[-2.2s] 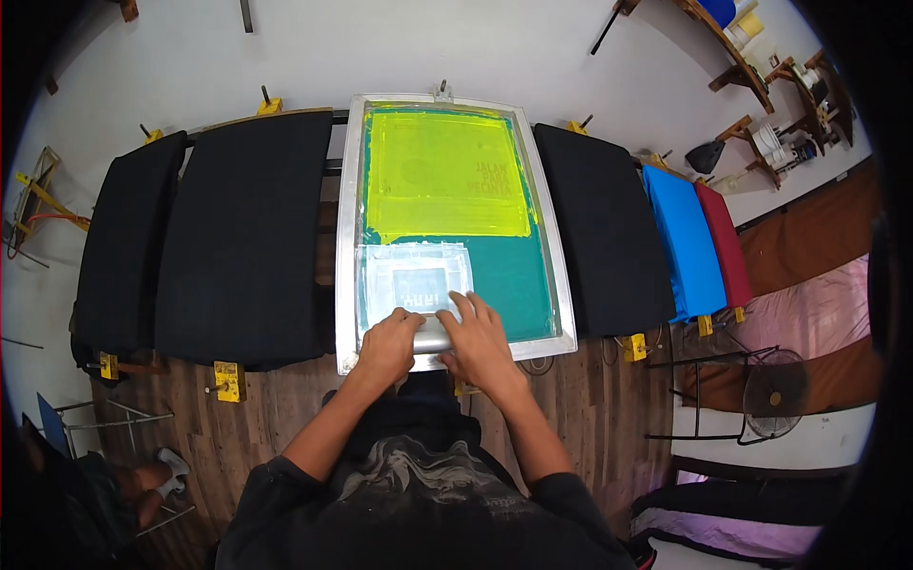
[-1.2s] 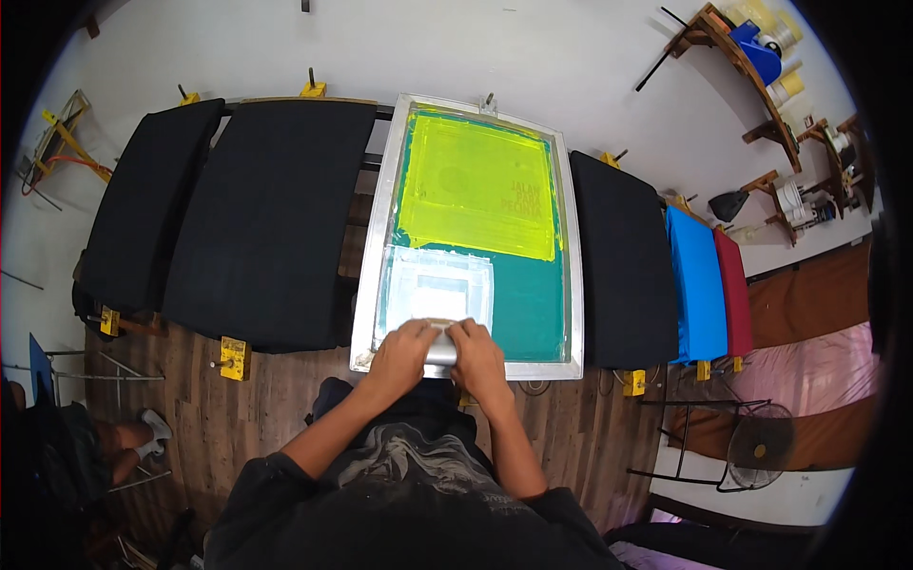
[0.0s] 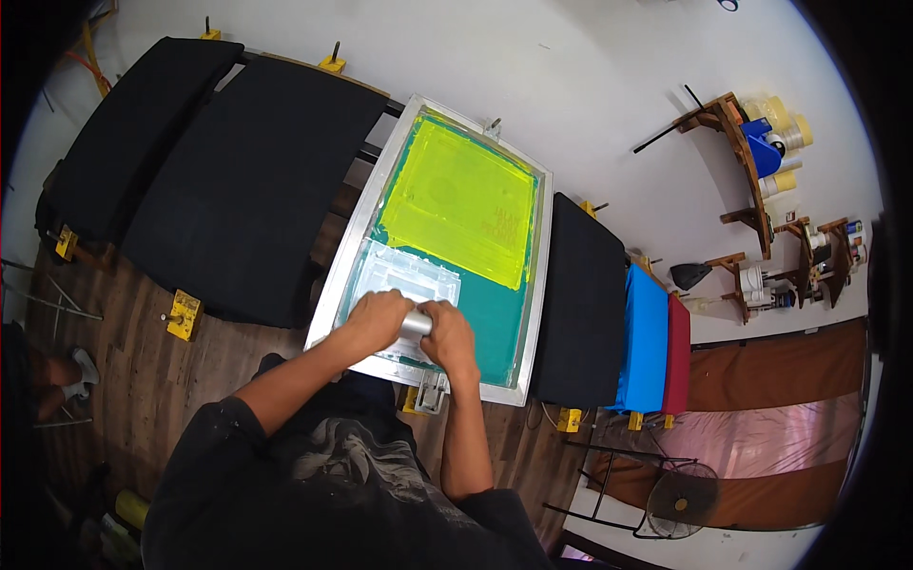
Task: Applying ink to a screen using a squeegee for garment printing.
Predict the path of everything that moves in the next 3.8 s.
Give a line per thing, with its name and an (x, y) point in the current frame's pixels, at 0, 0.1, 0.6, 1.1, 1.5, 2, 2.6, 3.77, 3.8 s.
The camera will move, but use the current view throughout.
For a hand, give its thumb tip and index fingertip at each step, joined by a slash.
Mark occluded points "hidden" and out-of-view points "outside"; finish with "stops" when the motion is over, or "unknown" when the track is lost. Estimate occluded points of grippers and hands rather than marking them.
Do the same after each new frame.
metal-handled squeegee: (415, 323) (411, 342) (421, 293) (416, 302) (404, 341) (399, 344) (403, 329) (379, 340) (377, 341)
left hand: (394, 320)/(406, 311) (387, 344)/(400, 331) (393, 297)/(405, 289) (392, 298)/(405, 293) (376, 343)/(393, 336) (375, 345)/(394, 329) (381, 329)/(399, 312) (362, 339)/(390, 320) (360, 347)/(388, 328)
right hand: (426, 334)/(423, 310) (425, 355)/(419, 330) (434, 308)/(426, 287) (426, 315)/(421, 294) (419, 353)/(410, 336) (411, 360)/(409, 333) (418, 343)/(414, 316) (400, 341)/(397, 324) (398, 348)/(394, 331)

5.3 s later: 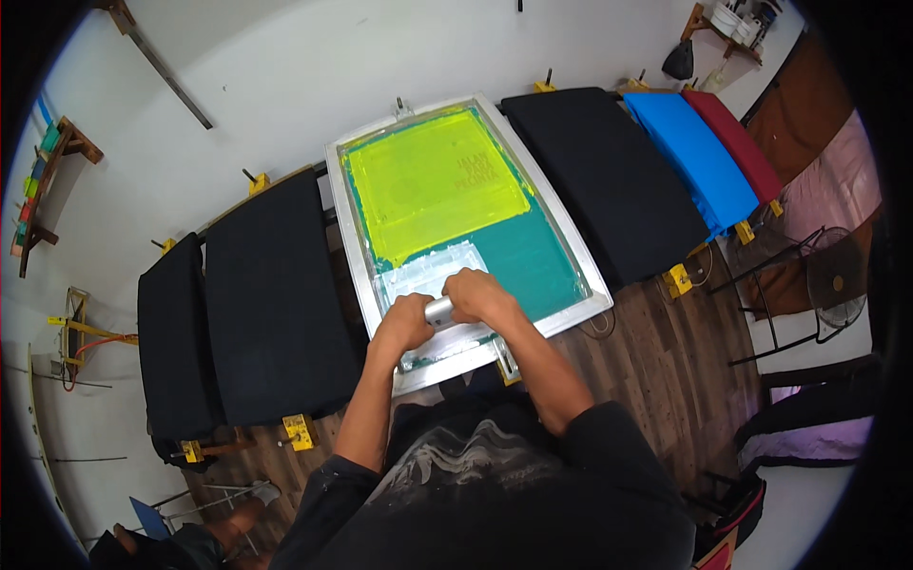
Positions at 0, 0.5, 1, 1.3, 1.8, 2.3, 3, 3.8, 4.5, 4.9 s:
metal-handled squeegee: (438, 309) (444, 330) (443, 331) (439, 318) (444, 335) (433, 298) (453, 335) (451, 317) (471, 347) (465, 352)
left hand: (424, 327)/(433, 309) (427, 343)/(439, 317) (426, 342)/(436, 315) (423, 332)/(437, 310) (430, 350)/(441, 331) (416, 311)/(430, 286) (435, 346)/(446, 332) (430, 331)/(442, 309) (460, 376)/(455, 338) (459, 388)/(454, 343)
right hand: (460, 310)/(452, 298) (463, 327)/(454, 316) (461, 325)/(448, 311) (463, 315)/(451, 305) (466, 333)/(459, 325) (453, 295)/(442, 284) (474, 334)/(464, 326) (471, 313)/(458, 305) (523, 365)/(541, 340) (525, 364)/(520, 374)

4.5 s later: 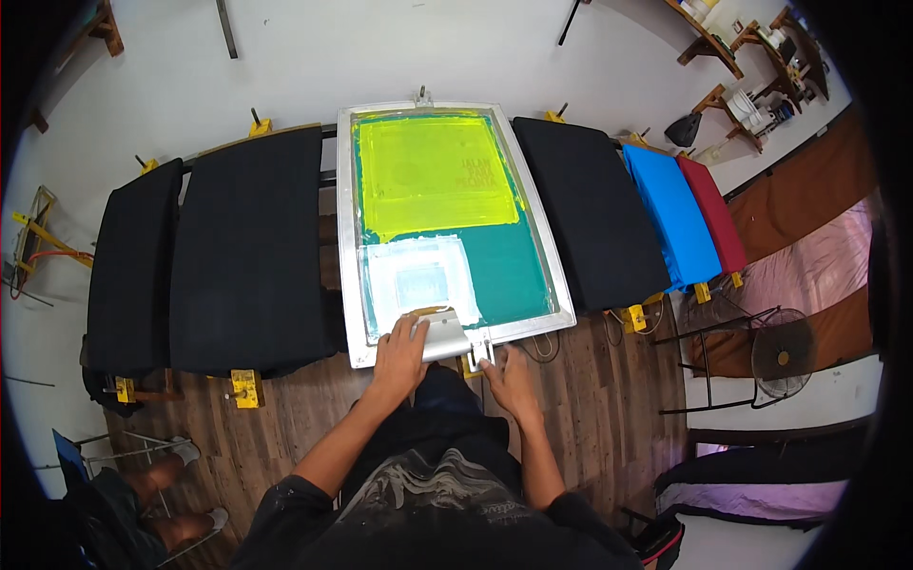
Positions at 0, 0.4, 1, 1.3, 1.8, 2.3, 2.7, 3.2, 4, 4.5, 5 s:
left hand: (421, 362)/(425, 323) (417, 373)/(421, 329) (621, 558)/(643, 538) (657, 545)/(668, 551) outside outside outside outside outside/(392, 533) (408, 297)/(423, 303) (409, 306)/(423, 313)
right hand: (483, 363)/(503, 343) (484, 363)/(475, 372) (473, 364)/(466, 377) (475, 365)/(467, 376) (477, 364)/(471, 375) (488, 362)/(484, 374) (493, 362)/(489, 374) (494, 360)/(489, 373) (488, 365)/(485, 380) stops

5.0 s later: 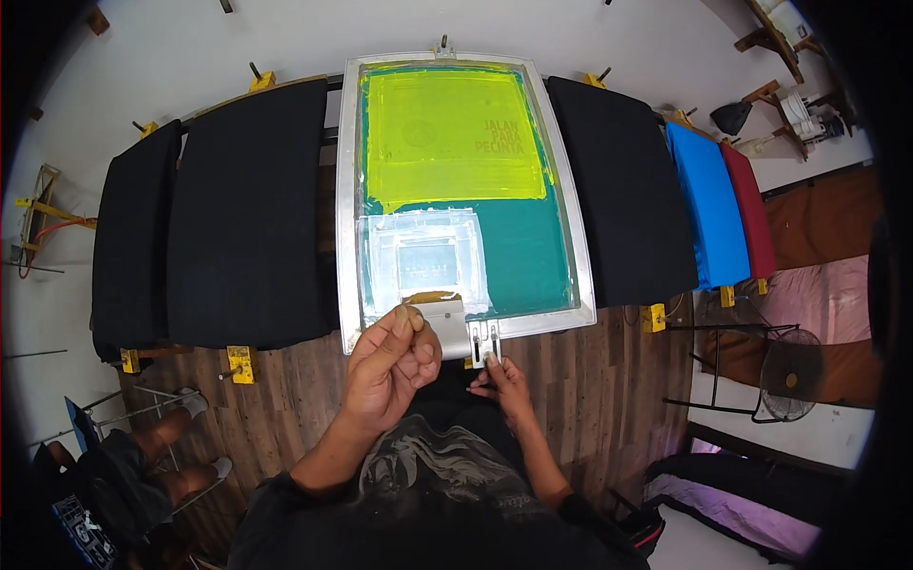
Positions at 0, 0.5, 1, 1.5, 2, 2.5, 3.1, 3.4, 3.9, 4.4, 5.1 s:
metal-handled squeegee: (444, 326) (444, 326) (436, 327) (438, 312) (436, 318) (425, 269) (424, 274) (425, 255) (432, 317) (426, 272) (432, 292)
left hand: (398, 316)/(415, 326) (360, 538)/(321, 528) outside (432, 353)/(437, 297) (409, 332)/(423, 310) (404, 275)/(420, 256) (403, 277)/(418, 260) (398, 262)/(413, 251) (415, 331)/(425, 304) (402, 275)/(418, 262) (407, 298)/(424, 276)
right hand: (493, 356)/(483, 367) (495, 359)/(493, 372) (455, 353)/(432, 314) (455, 315)/(448, 303) (458, 325)/(440, 303) (448, 270)/(435, 254) (442, 275)/(427, 258) (448, 258)/(432, 244) (454, 320)/(438, 300) (448, 271)/(437, 259) (454, 292)/(442, 277)

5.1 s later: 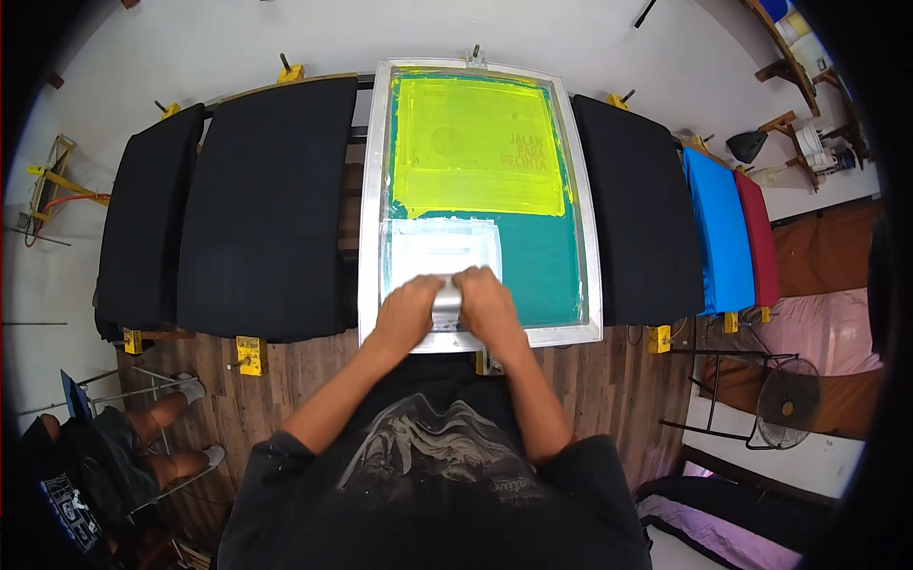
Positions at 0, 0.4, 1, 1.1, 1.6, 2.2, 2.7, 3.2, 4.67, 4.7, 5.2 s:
metal-handled squeegee: (448, 299) (447, 276) (450, 297) (448, 268) (447, 321) (446, 307) (438, 239) (443, 299) (459, 301) (460, 309) (461, 253)
left hand: (422, 304)/(440, 283) (424, 285)/(439, 267) (424, 305)/(442, 286) (424, 277)/(440, 260) (422, 333)/(440, 309) (424, 307)/(439, 291) (416, 249)/(430, 237) (421, 301)/(441, 281) (438, 298)/(445, 291) (440, 309)/(447, 301) (438, 261)/(441, 255)
right hand: (468, 301)/(458, 285) (469, 277)/(460, 268) (474, 299)/(463, 285) (469, 272)/(460, 259) (469, 331)/(459, 311) (466, 309)/(457, 291) (457, 249)/(449, 238) (463, 301)/(455, 285) (476, 303)/(461, 280) (477, 314)/(461, 290) (475, 262)/(462, 242)

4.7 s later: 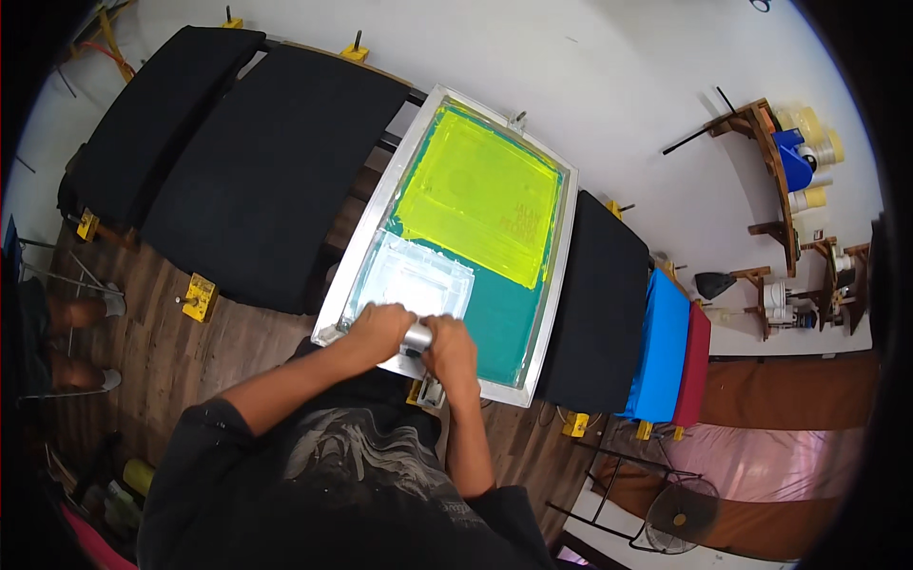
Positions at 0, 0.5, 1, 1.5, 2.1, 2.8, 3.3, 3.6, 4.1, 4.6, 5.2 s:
metal-handled squeegee: (417, 338) (436, 288) (425, 337) (416, 349) (438, 275) (432, 298) (423, 316) (427, 284) (412, 332) (411, 352) (414, 349)
left hand: (399, 330)/(408, 326) (413, 287)/(417, 283) (395, 340)/(402, 331) (395, 349)/(412, 330) (410, 275)/(420, 270) (405, 299)/(412, 293) (402, 306)/(408, 305) (401, 285)/(412, 279) (391, 323)/(406, 317) (381, 350)/(396, 336) (381, 346)/(396, 336)
right hand: (430, 348)/(425, 321) (445, 302)/(440, 280) (434, 349)/(426, 329) (425, 368)/(422, 333) (448, 289)/(440, 272) (441, 319)/(436, 300) (434, 324)/(430, 306) (439, 300)/(433, 284) (430, 340)/(422, 320) (424, 382)/(450, 347) (444, 400)/(425, 401)

